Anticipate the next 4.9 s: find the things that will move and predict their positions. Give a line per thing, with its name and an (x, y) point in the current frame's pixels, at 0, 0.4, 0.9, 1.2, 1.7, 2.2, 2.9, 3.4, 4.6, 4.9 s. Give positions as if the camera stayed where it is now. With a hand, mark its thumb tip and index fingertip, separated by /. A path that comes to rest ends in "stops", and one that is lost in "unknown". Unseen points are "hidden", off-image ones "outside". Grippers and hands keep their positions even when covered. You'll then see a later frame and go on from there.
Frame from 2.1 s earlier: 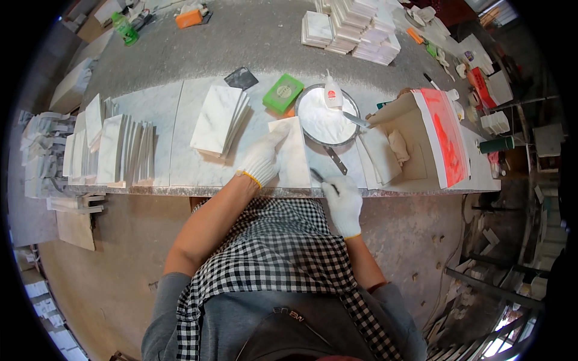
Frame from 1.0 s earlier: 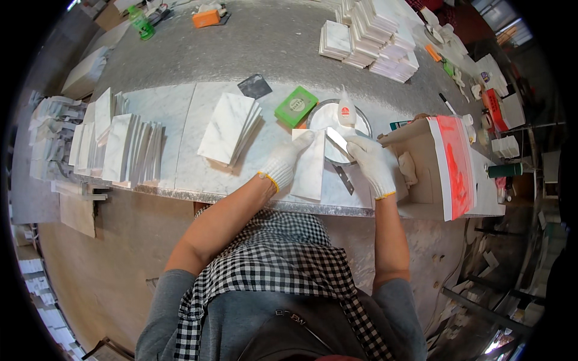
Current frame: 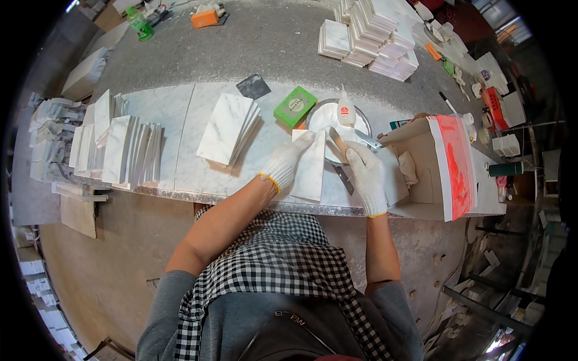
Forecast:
small glue bottle with red label: (345, 110) (345, 110) (345, 110) (345, 110) (345, 110) (345, 110) (345, 110) (345, 110) (350, 151) (350, 152)
right hand: (350, 153)/(347, 144) (350, 153)/(349, 144) (352, 151)/(350, 147) (352, 150)/(348, 147) (359, 148)/(353, 143) (359, 146)/(353, 140) (363, 147)/(360, 141) (362, 138)/(369, 130) (356, 156)/(357, 154) (355, 156)/(355, 154)

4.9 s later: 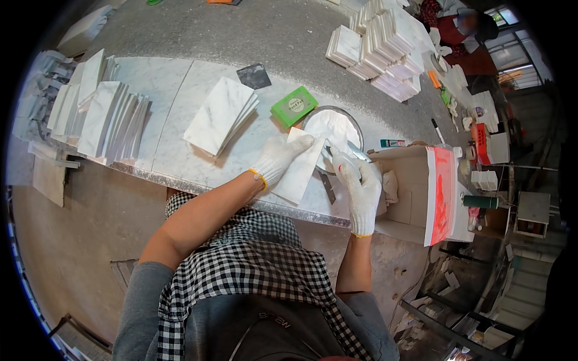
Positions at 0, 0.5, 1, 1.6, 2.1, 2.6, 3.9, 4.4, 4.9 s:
small glue bottle with red label: (341, 162) (347, 156) (344, 117) (344, 118) (344, 118) (344, 118) (344, 118) (342, 118) (352, 122)
flat metal scraper blade: (331, 154) (331, 154) (331, 154) (338, 160) (335, 159) (342, 158) (346, 158) (338, 156) (338, 156)
right hand: (346, 168)/(345, 165) (352, 161)/(351, 158) (344, 118)/(349, 118) (345, 171)/(353, 162) (344, 165)/(342, 163) (349, 165)/(343, 164) (350, 166)/(348, 161) (347, 129)/(356, 126) (348, 122)/(353, 123)

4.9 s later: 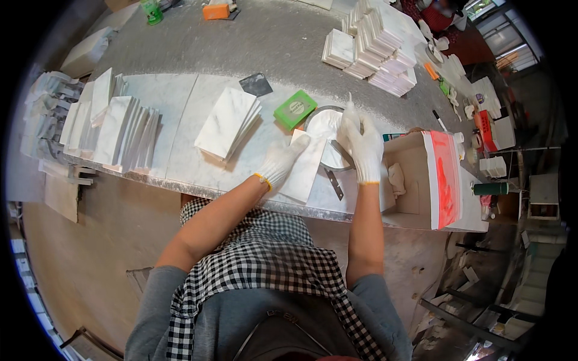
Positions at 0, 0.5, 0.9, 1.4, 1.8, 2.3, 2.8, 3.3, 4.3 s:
white marble tile: (303, 166) (302, 166) (302, 165) (303, 166) (302, 165) (302, 165) (299, 164) (296, 155) (325, 125)
small glue bottle with red label: (351, 119) (344, 154) (343, 159) (344, 159) (349, 136) (345, 113) stops
flat metal scraper blade: (340, 151) (340, 151) (340, 151) (340, 151) (340, 151) (340, 151) (345, 155) (342, 151) (353, 159)
left hand: (304, 138)/(306, 147) (303, 138)/(304, 147) (303, 137)/(303, 149) (303, 138)/(303, 150) (304, 137)/(305, 148) (305, 139)/(303, 149) (298, 146)/(300, 151) (297, 134)/(299, 138) (330, 133)/(319, 125)
right hand: (347, 119)/(353, 120) (346, 156)/(345, 160) (344, 157)/(344, 161) (344, 156)/(345, 163) (353, 135)/(353, 135) (350, 119)/(357, 115) (349, 164)/(354, 156) (347, 156)/(343, 153) (354, 163)/(356, 166)

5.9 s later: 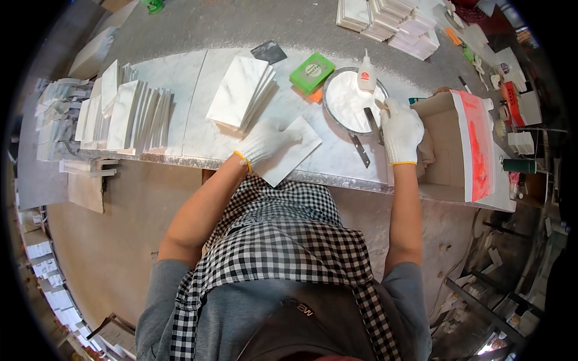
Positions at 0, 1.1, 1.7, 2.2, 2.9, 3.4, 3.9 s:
flat metal scraper blade: (383, 107) (330, 143) (326, 148) (324, 149) (323, 149) (317, 150) (323, 145)
left hand: (299, 137)/(293, 140) (308, 164)/(291, 122) (302, 164)/(308, 128) stops
right hand: (384, 109)/(389, 107) (339, 150)/(339, 146) (334, 155)/(334, 150) (331, 156)/(332, 146) (328, 157)/(329, 148) (320, 156)/(319, 146) (328, 151)/(330, 141)

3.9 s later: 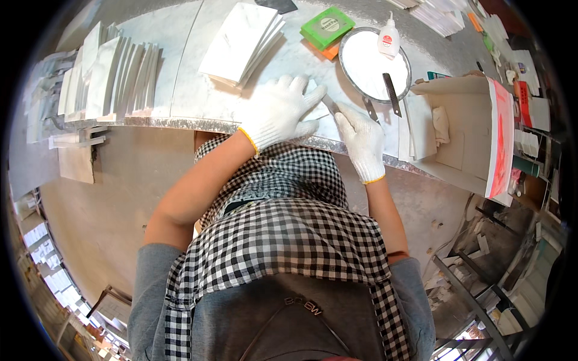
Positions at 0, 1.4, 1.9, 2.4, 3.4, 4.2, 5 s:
white marble tile: (293, 112) (291, 109) (292, 108) (289, 108) (281, 125) (295, 111) (295, 118)
flat metal scraper blade: (392, 95) (392, 95) (392, 95) (392, 95) (392, 95) (391, 94) (313, 95)
flat metal scraper blade: (332, 108) (332, 113) (332, 113) (329, 112) (411, 85) (410, 78) (410, 78)
left hand: (311, 123)/(321, 87) (314, 121)/(327, 90) (315, 122)/(327, 91) (314, 122)/(323, 90) (304, 117)/(295, 83) (318, 98)/(292, 78) (299, 98)/(285, 82)
right hand: (339, 116)/(341, 104) (341, 123)/(342, 117) (339, 123)/(341, 117) (336, 123)/(337, 122) (412, 100)/(416, 94) (404, 85)/(413, 85) (319, 101)/(320, 97)

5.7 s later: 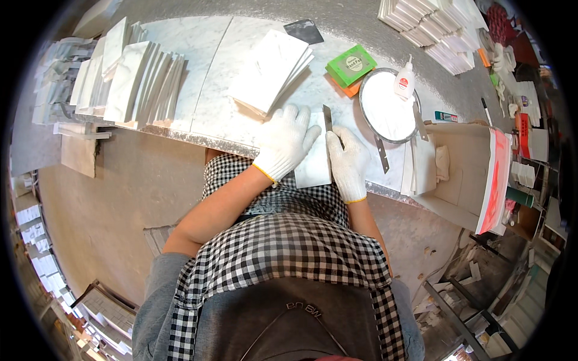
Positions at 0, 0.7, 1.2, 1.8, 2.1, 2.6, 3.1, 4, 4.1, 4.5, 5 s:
white marble tile: (311, 150) (310, 151) (311, 150) (311, 149) (312, 151) (309, 147) (305, 139) stops
flat metal scraper blade: (329, 125) (327, 122) (323, 112) (328, 128) (324, 122) (334, 136) (352, 143) (345, 142) (345, 143) (339, 136) (343, 141)
left hand: (317, 128)/(303, 118) (317, 131)/(307, 117) (315, 129)/(306, 113) (315, 129)/(305, 114) (315, 131)/(306, 116) (324, 138)/(302, 117) (317, 156)/(330, 124) (309, 161)/(321, 122) stops
right hand: (331, 136)/(332, 132) (329, 130)/(331, 135) (323, 118)/(328, 123) (330, 137)/(331, 138) (326, 130)/(332, 135) (340, 142)/(341, 146) (355, 149)/(356, 149) (351, 152)/(351, 148) (350, 152)/(350, 148) (344, 148)/(346, 147) (349, 149)/(350, 149)

